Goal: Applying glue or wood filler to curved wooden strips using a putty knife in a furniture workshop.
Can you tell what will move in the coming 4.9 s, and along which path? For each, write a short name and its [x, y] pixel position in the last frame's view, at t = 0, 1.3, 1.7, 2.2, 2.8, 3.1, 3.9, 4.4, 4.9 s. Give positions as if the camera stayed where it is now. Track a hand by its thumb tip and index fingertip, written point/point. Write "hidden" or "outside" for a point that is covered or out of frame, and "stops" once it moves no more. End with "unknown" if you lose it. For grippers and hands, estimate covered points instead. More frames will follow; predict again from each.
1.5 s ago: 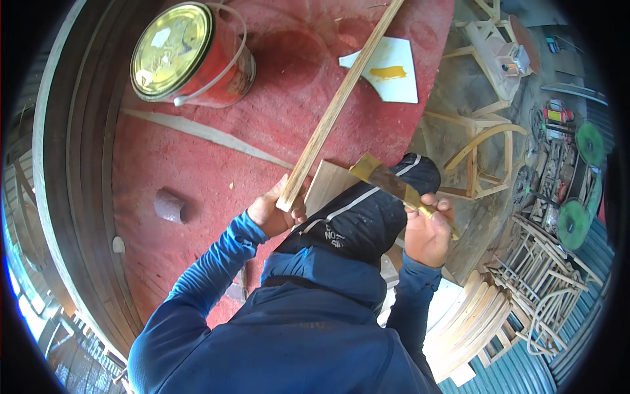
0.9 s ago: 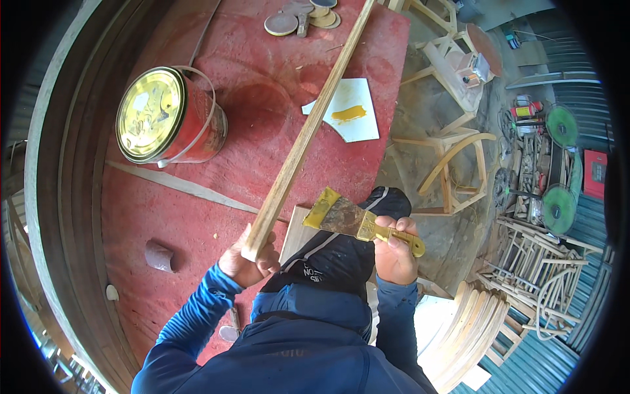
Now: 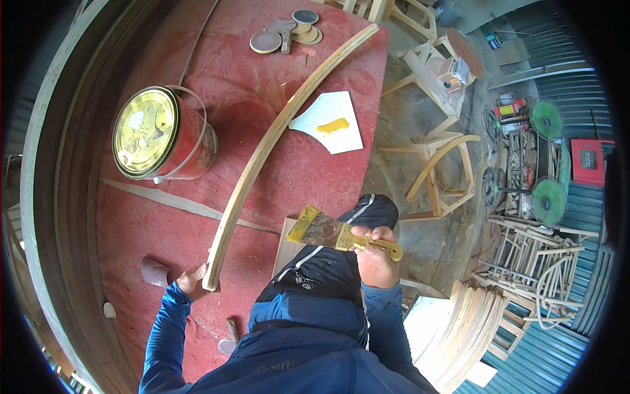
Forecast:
curved wooden strip: [268, 144] [272, 146] [263, 160] [259, 169] [274, 148] [357, 120] [577, 146] [565, 115] [459, 161]
putty knife with yellow handle: [343, 235] [341, 242] [340, 242] [353, 228] [373, 194] [370, 158] [528, 216] [514, 275] [518, 290]
left hand: [202, 265]/[216, 271] [235, 272]/[238, 270] [238, 269]/[236, 269] [237, 272]/[240, 267] [242, 283]/[241, 260] [279, 297]/[277, 267] [440, 223]/[455, 179] [565, 201]/[565, 131] [130, 5]/[203, 17]
right hand: [369, 248]/[376, 235] [368, 255]/[374, 240] [371, 255]/[375, 240] [389, 241]/[388, 230] [376, 193]/[377, 186] [379, 146]/[369, 133] [508, 198]/[518, 190] [495, 262]/[513, 257] [492, 289]/[506, 278]

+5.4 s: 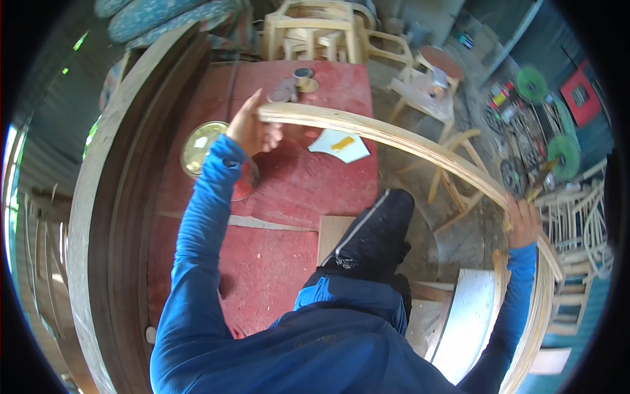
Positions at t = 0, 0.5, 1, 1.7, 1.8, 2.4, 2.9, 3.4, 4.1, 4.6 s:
curved wooden strip: [418, 146] [452, 175] [462, 197] [478, 259] [479, 265] [450, 264] [448, 263] [452, 264] [454, 264] [456, 260]
putty knife with yellow handle: [530, 195] [536, 192] [542, 192] [533, 271] [530, 281] [481, 316] [456, 303] [460, 309] [469, 313] [480, 305]
left hand: [254, 91]/[274, 123] [265, 142]/[282, 160] [267, 211]/[290, 224] [312, 238]/[317, 251] [326, 240]/[329, 253] [331, 228]/[336, 244] [332, 231]/[337, 246] [333, 240]/[337, 252] stops
right hand: [511, 211]/[510, 191] [518, 214]/[516, 197] [524, 214]/[525, 200] [514, 282]/[517, 273] [511, 291]/[515, 281] [473, 330]/[478, 326] [435, 316]/[447, 311] [441, 324]/[452, 319] [479, 326]/[479, 322] [467, 318]/[480, 312]

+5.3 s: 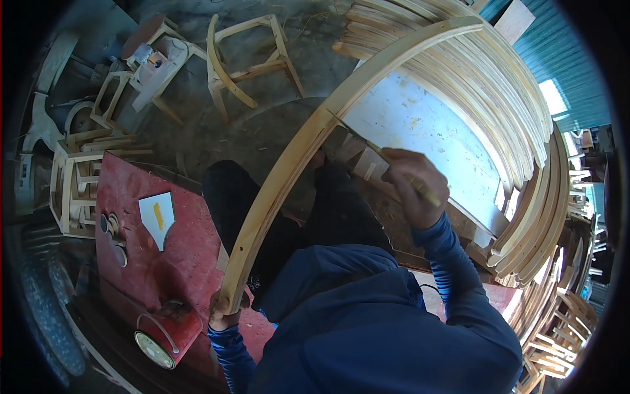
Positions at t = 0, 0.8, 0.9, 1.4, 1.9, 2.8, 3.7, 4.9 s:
curved wooden strip: [317, 128] [308, 132] [303, 136] [289, 165] [294, 155] [331, 113] [336, 113] [340, 134]
putty knife with yellow handle: [382, 155] [361, 163] [355, 161] [394, 129] [410, 133] [390, 155] [393, 142] [412, 138]
left hand: [219, 305]/[240, 292] [227, 307]/[240, 291] [227, 308]/[239, 292] [212, 296]/[239, 285] [219, 298]/[241, 283] [233, 307]/[246, 284] [213, 294]/[234, 282] [198, 284]/[228, 286]
right hand: [389, 178]/[391, 168] [396, 122]/[386, 120] [382, 131]/[373, 129] [431, 121]/[420, 112] [445, 128]/[434, 118] [421, 143]/[413, 138] [422, 131]/[415, 128] [430, 165]/[437, 161]

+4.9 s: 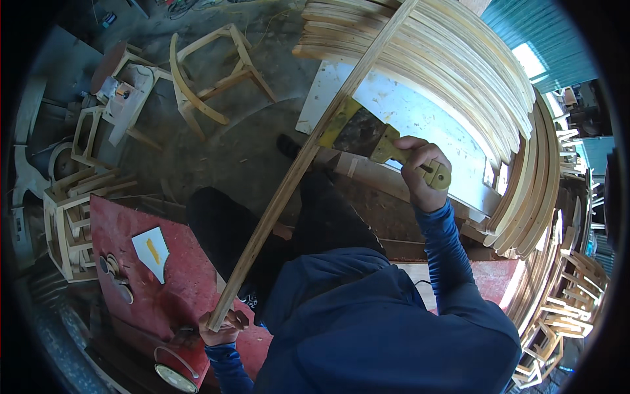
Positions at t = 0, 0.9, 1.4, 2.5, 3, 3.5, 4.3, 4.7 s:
curved wooden strip: [313, 144] [321, 146] [306, 146] [311, 150] [306, 150] [296, 145] [293, 174] [293, 169]
putty knife with yellow handle: [384, 144] [392, 149] [382, 155] [361, 184] [339, 205] [345, 174] [337, 185] [346, 190]
left hand: [202, 314]/[230, 312] [206, 316]/[238, 322] [204, 319]/[234, 320] [207, 318]/[237, 321] [207, 319]/[238, 320] [206, 319]/[235, 317] [200, 315]/[231, 306] [202, 313]/[232, 313]
right hand: [406, 169]/[413, 164] [407, 175]/[411, 172] [395, 185]/[397, 173] [379, 210]/[378, 197] [361, 232]/[350, 213] [358, 221]/[347, 197] [364, 200]/[364, 183] [373, 204]/[374, 189]

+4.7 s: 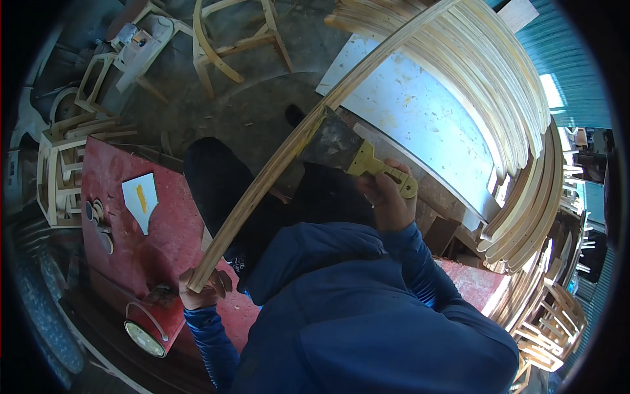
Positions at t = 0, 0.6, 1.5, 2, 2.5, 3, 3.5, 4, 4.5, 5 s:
curved wooden strip: [305, 130] [304, 124] [305, 120] [303, 118] [309, 116] [344, 85] [343, 86] [342, 81] stops
putty knife with yellow handle: [358, 157] [332, 180] [337, 149] [333, 147] [339, 147] [401, 87] [404, 93] [437, 60] [444, 67] [416, 58]
left hand: [182, 269]/[215, 273] [187, 274]/[219, 280] [187, 270]/[217, 274] [185, 268]/[218, 269] [186, 265]/[219, 265] [181, 254]/[207, 255] [174, 256]/[204, 259] stops
right hand: [385, 176]/[386, 162] [345, 224]/[336, 203] [347, 202]/[337, 179] [348, 198]/[335, 175] [358, 183]/[345, 161] [417, 128]/[410, 112] [425, 131]/[415, 116] [467, 84]/[463, 74] [473, 83]/[469, 75] [418, 90]/[409, 70]

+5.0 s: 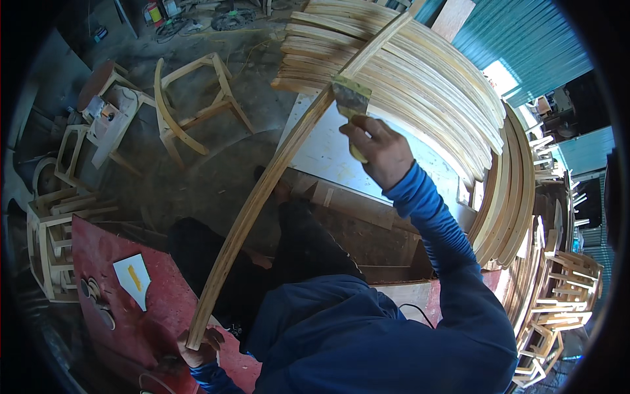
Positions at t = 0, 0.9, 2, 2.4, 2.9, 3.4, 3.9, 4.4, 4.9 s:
curved wooden strip: [293, 141] [290, 142] [295, 148] [290, 149] [300, 137] [301, 129] [299, 125] [303, 125] [305, 120]
putty knife with yellow handle: [353, 115] [366, 107] [377, 117] [358, 143] [368, 97] [389, 84] [387, 77] [366, 88] [384, 80]
right hand: [361, 145]/[348, 130] [367, 136]/[361, 120] [397, 140]/[393, 128] [395, 157]/[390, 145] [380, 128]/[373, 116] [392, 116]/[383, 99] [390, 104]/[383, 87] [366, 119]/[356, 103] [387, 113]/[376, 94]

